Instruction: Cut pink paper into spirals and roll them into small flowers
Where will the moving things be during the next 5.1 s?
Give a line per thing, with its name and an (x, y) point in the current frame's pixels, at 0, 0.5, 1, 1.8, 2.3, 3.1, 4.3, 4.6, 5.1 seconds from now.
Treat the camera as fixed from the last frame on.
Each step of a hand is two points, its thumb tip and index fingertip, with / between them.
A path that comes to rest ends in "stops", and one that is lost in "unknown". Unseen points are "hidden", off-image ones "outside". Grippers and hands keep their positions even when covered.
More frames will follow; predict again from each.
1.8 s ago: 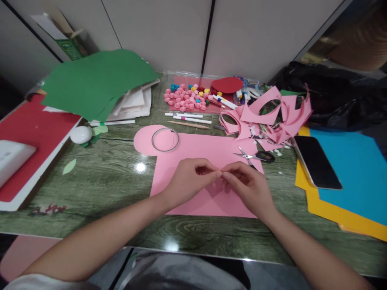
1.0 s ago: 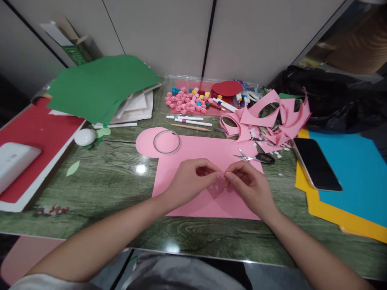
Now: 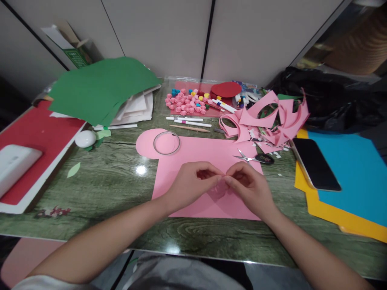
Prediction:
left hand: (223, 178)/(224, 179) (223, 179)/(226, 180) (224, 179)/(225, 177) (225, 184)/(228, 180) (218, 187)/(231, 183) (224, 193)/(231, 189) (223, 179)/(224, 184) (228, 186)/(227, 183) (228, 187)/(231, 184)
right hand: (224, 177)/(229, 178) (224, 178)/(229, 180) (226, 175)/(225, 173) (223, 180)/(231, 182) (222, 181)/(233, 183) (217, 186)/(233, 187) (224, 183)/(221, 177) (223, 180)/(224, 177) (221, 183)/(227, 180)

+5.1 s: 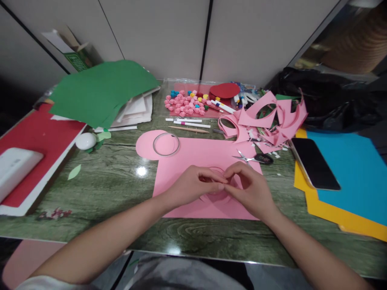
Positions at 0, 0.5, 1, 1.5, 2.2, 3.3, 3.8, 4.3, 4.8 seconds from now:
pink paper spiral strip: (218, 188) (218, 185) (220, 180) (221, 181) (220, 187) (217, 189) (218, 185) stops
left hand: (227, 187)/(230, 185) (222, 178)/(227, 179) (219, 178)/(230, 177) (221, 181)/(231, 175) (225, 184)/(219, 166) (224, 185)/(222, 175) (224, 184)/(222, 169) (230, 189)/(224, 173) (227, 187)/(224, 170)
right hand: (220, 183)/(226, 180) (222, 179)/(227, 177) (225, 177)/(226, 173) (225, 178)/(228, 170) (227, 177)/(225, 175) (222, 185)/(220, 185) (225, 180)/(219, 177) (223, 182)/(225, 184) (224, 185)/(222, 182)

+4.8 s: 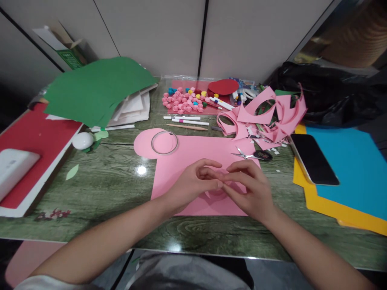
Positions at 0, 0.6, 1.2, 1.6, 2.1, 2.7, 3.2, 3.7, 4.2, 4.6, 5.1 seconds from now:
pink paper spiral strip: (218, 184) (219, 184) (221, 183) (218, 185) (220, 184) (221, 183) (216, 181) (220, 180) (219, 181) (218, 180) (212, 174)
left hand: (225, 184)/(222, 168) (226, 185)/(223, 169) (228, 187)/(225, 171) (225, 184)/(222, 165) (226, 189)/(224, 168) (228, 188)/(226, 171) (222, 181)/(222, 165) (226, 185)/(224, 166) (227, 185)/(225, 168) (224, 184)/(224, 166) (213, 169)/(212, 155)
right hand: (222, 182)/(221, 180) (221, 181)/(220, 180) (218, 182)/(225, 186) (224, 183)/(220, 180) (221, 179)/(221, 179) (219, 182)/(226, 186) (222, 180)/(214, 176) (220, 178)/(225, 180) (220, 181)/(224, 184) (221, 181)/(218, 181) (212, 165)/(212, 168)

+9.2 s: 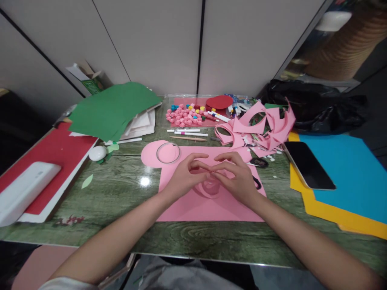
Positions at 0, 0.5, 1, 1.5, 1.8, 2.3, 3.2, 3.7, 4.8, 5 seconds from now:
left hand: (211, 176)/(208, 157) (215, 180)/(213, 162) (212, 177)/(211, 161) (215, 180)/(214, 162) (212, 178)/(210, 168) (217, 184)/(218, 178) (215, 181)/(214, 179) (219, 181)/(217, 179) (216, 177)/(216, 178) (216, 178)/(217, 179)
right hand: (213, 171)/(210, 170) (212, 175)/(215, 177) (213, 176)/(210, 175) (213, 174)/(211, 174) (213, 174)/(218, 174) (214, 175)/(219, 178) (216, 177)/(210, 176) (214, 176)/(213, 178) (217, 176)/(214, 173) (217, 175)/(216, 175)

